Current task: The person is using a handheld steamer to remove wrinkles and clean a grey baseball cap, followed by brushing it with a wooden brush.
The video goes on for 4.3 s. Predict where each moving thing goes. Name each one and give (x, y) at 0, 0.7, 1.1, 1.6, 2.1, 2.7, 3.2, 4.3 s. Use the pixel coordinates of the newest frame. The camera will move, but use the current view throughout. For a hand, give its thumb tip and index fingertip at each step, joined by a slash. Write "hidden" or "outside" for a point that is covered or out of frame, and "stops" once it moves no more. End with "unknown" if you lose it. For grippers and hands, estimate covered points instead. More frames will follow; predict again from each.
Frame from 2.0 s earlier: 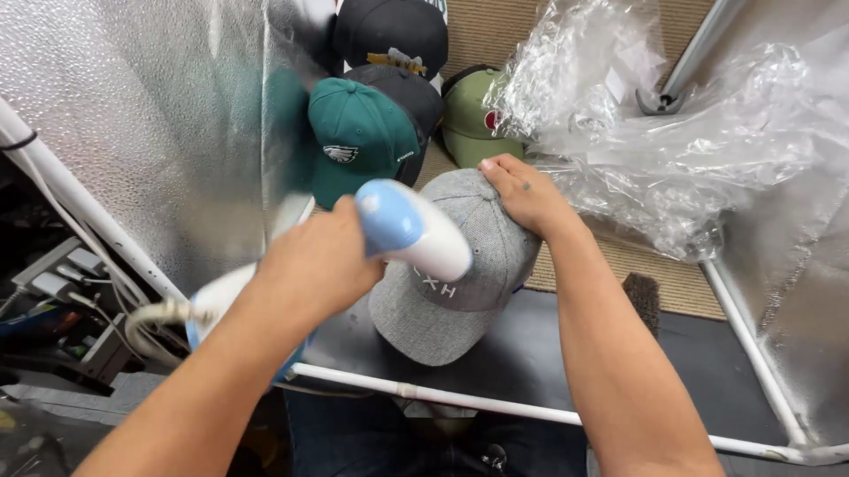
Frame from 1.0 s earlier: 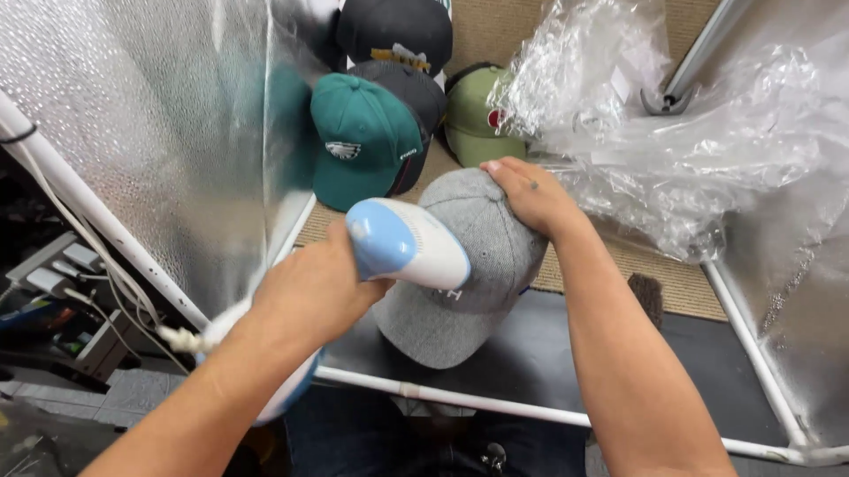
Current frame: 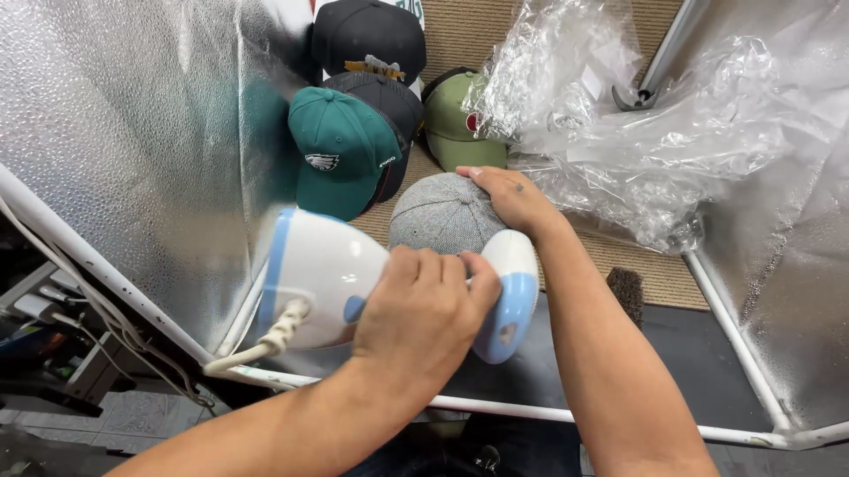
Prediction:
white and blue handheld steamer: (391, 285) (341, 213) (334, 161) (360, 134) (391, 112) (418, 110) (458, 119) (390, 115)
grey LXH baseball cap: (448, 258) (440, 278) (441, 275) (441, 281) (435, 284) (428, 286) (429, 287) (429, 277)
left hand: (451, 275)/(462, 261) (393, 194)/(393, 191) (348, 175)/(340, 161) (395, 158)/(379, 144) (429, 152)/(428, 136) (466, 161)/(458, 137) (519, 205)/(512, 162) (432, 161)/(427, 127)
right hand: (476, 171)/(455, 172) (473, 168)/(456, 172) (474, 166)/(454, 170) (479, 160)/(466, 156) (531, 147)/(525, 139) (468, 256)/(544, 218) (471, 254)/(564, 230) (474, 248)/(557, 225)

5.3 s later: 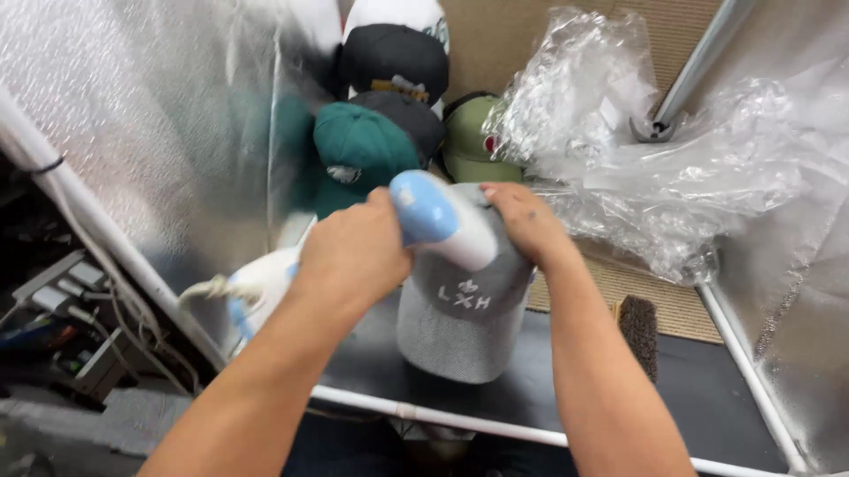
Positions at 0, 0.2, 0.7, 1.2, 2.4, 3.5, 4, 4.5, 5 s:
white and blue handheld steamer: (358, 258) (369, 264) (338, 266) (304, 197) (312, 194) stops
grey LXH baseball cap: (467, 285) (472, 289) (473, 286) (474, 288) (479, 289) (489, 295) stops
wooden brush with dark bristles: (637, 338) (637, 338) (637, 338) (637, 338) (642, 259) (496, 216) (564, 233) (547, 208) (540, 212)
left hand: (413, 248)/(377, 219) (416, 264)/(381, 237) (365, 265)/(331, 248) (321, 192)/(283, 185) (446, 333)/(425, 304) (504, 317)/(472, 266) (524, 313)/(505, 267) stops
right hand: (491, 189)/(481, 189) (496, 198)/(485, 188) (512, 200)/(511, 196) (593, 287)/(625, 272) (671, 281)/(647, 261) (516, 245)/(508, 218) (543, 212)/(539, 218) (523, 203)/(511, 204) (550, 228)/(549, 211)

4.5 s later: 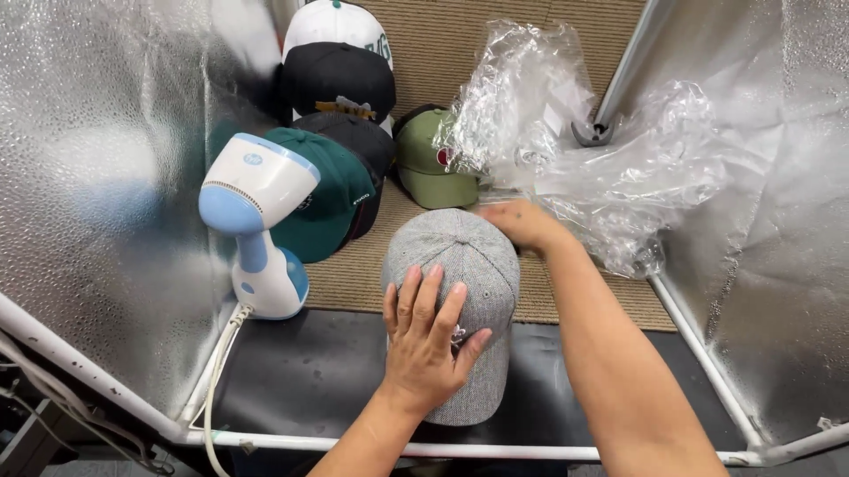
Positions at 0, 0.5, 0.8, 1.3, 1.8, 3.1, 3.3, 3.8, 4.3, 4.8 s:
wooden brush with dark bristles: (501, 220) (495, 229) (537, 295) (480, 246) (511, 236) (505, 223) (492, 229) (460, 211) (436, 198) (451, 215)
left hand: (488, 332)/(464, 289) (486, 331)/(462, 288) (487, 333)/(464, 290) (482, 332)/(459, 286) (487, 331)/(464, 286) (480, 290)/(463, 246) (484, 249)/(477, 213) (414, 219)/(398, 225) (440, 196)/(429, 195) (441, 231)/(437, 218)
right hand: (478, 218)/(467, 219) (505, 245)/(503, 227) (549, 291)/(547, 283) (489, 276)/(484, 257) (526, 233)/(512, 224) (511, 229)/(518, 220) (487, 251)/(497, 213) (473, 268)/(509, 232) (477, 269)/(509, 236) (474, 271)/(505, 238)

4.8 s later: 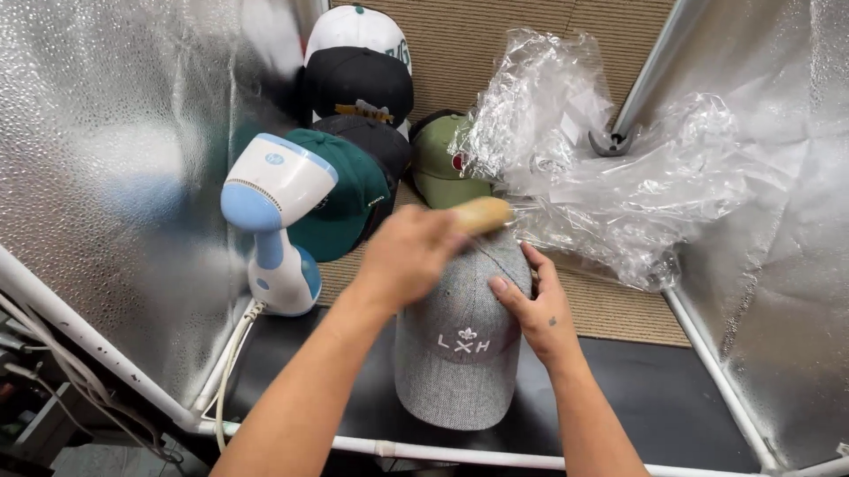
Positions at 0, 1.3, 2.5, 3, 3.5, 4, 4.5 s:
wooden brush with dark bristles: (467, 221) (433, 261) (449, 260) (471, 234) (486, 216) (517, 269) (393, 380)
left hand: (457, 237)/(452, 224) (428, 292)/(415, 254) (414, 290)/(361, 245) (422, 361)/(409, 342) (418, 364)/(407, 341) (421, 389)/(414, 373) (433, 390)/(420, 366)
right hand: (488, 277)/(519, 246) (495, 225)/(487, 221) (466, 276)/(462, 241) (474, 220)/(477, 229) (497, 218)/(490, 209) (539, 279)/(533, 256) (410, 380)/(405, 364)

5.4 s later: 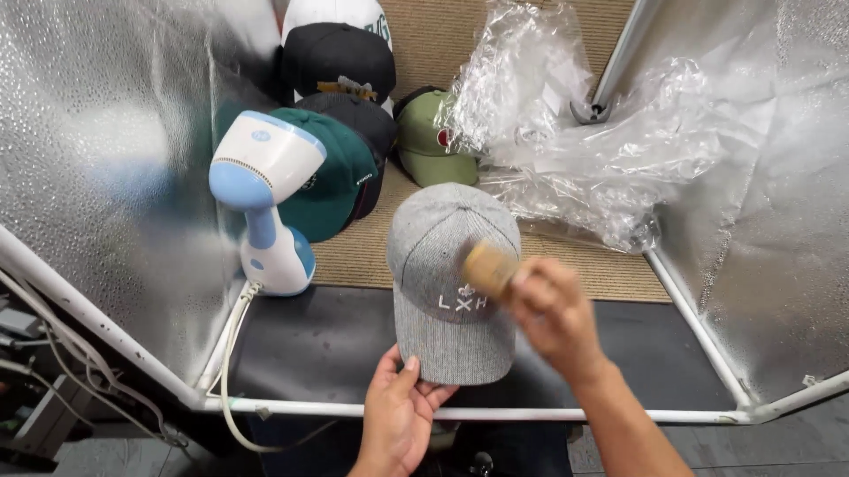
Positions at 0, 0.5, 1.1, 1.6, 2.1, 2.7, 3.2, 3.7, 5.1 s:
wooden brush with dark bristles: (500, 276) (540, 240) (583, 294) (583, 294) (583, 294) (583, 294) (583, 294) (583, 294) (488, 273)
left hand: (414, 358)/(415, 340) (410, 362)/(413, 343) (414, 248)/(414, 208) (400, 227)/(409, 197) (399, 224)/(407, 201) (400, 219)/(408, 200) (400, 219)/(408, 201) (402, 220)/(410, 205) (415, 326)/(404, 310)
right hand: (514, 297)/(519, 283) (549, 248)/(550, 241) (507, 274)/(515, 274) (393, 302)/(422, 289) (392, 334)/(411, 331) (392, 334)/(407, 341) (397, 330)/(419, 294) (400, 337)/(409, 329) (510, 322)/(485, 282)

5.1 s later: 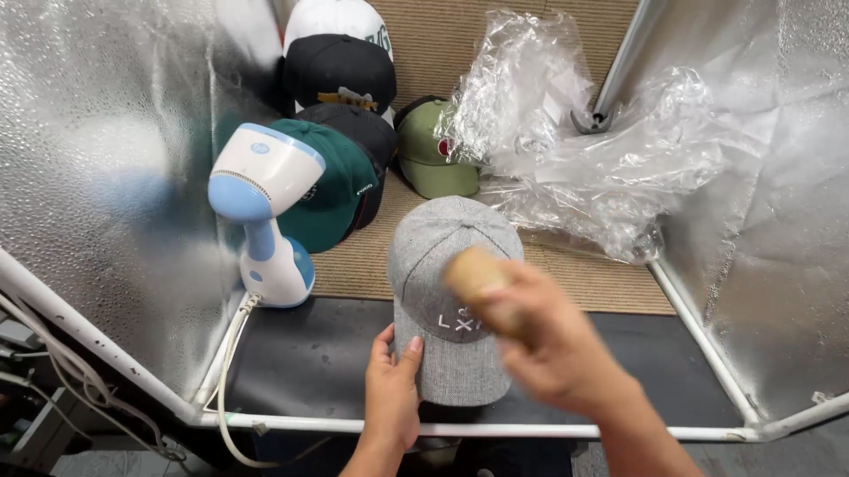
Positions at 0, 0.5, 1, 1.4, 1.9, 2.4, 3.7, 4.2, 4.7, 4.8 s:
wooden brush with dark bristles: (487, 289) (449, 169) (504, 209) (478, 221) (407, 345) (577, 327) (624, 303) stops
left hand: (414, 339)/(403, 323) (411, 345)/(399, 327) (405, 345)/(396, 328) (407, 344)/(396, 327) (408, 351)/(404, 333) (398, 351)/(397, 347) (391, 263)/(369, 260) (406, 240)/(371, 245) (414, 219)/(395, 241) (415, 222)/(400, 235)
right hand: (510, 337)/(484, 297) (443, 176)/(461, 181) (466, 196)/(469, 198) (486, 225)/(480, 212) (411, 374)/(399, 356) (571, 353)/(584, 325) (554, 252)/(558, 246) (494, 228)/(501, 241) (487, 221)/(486, 235) (486, 227)/(490, 219)

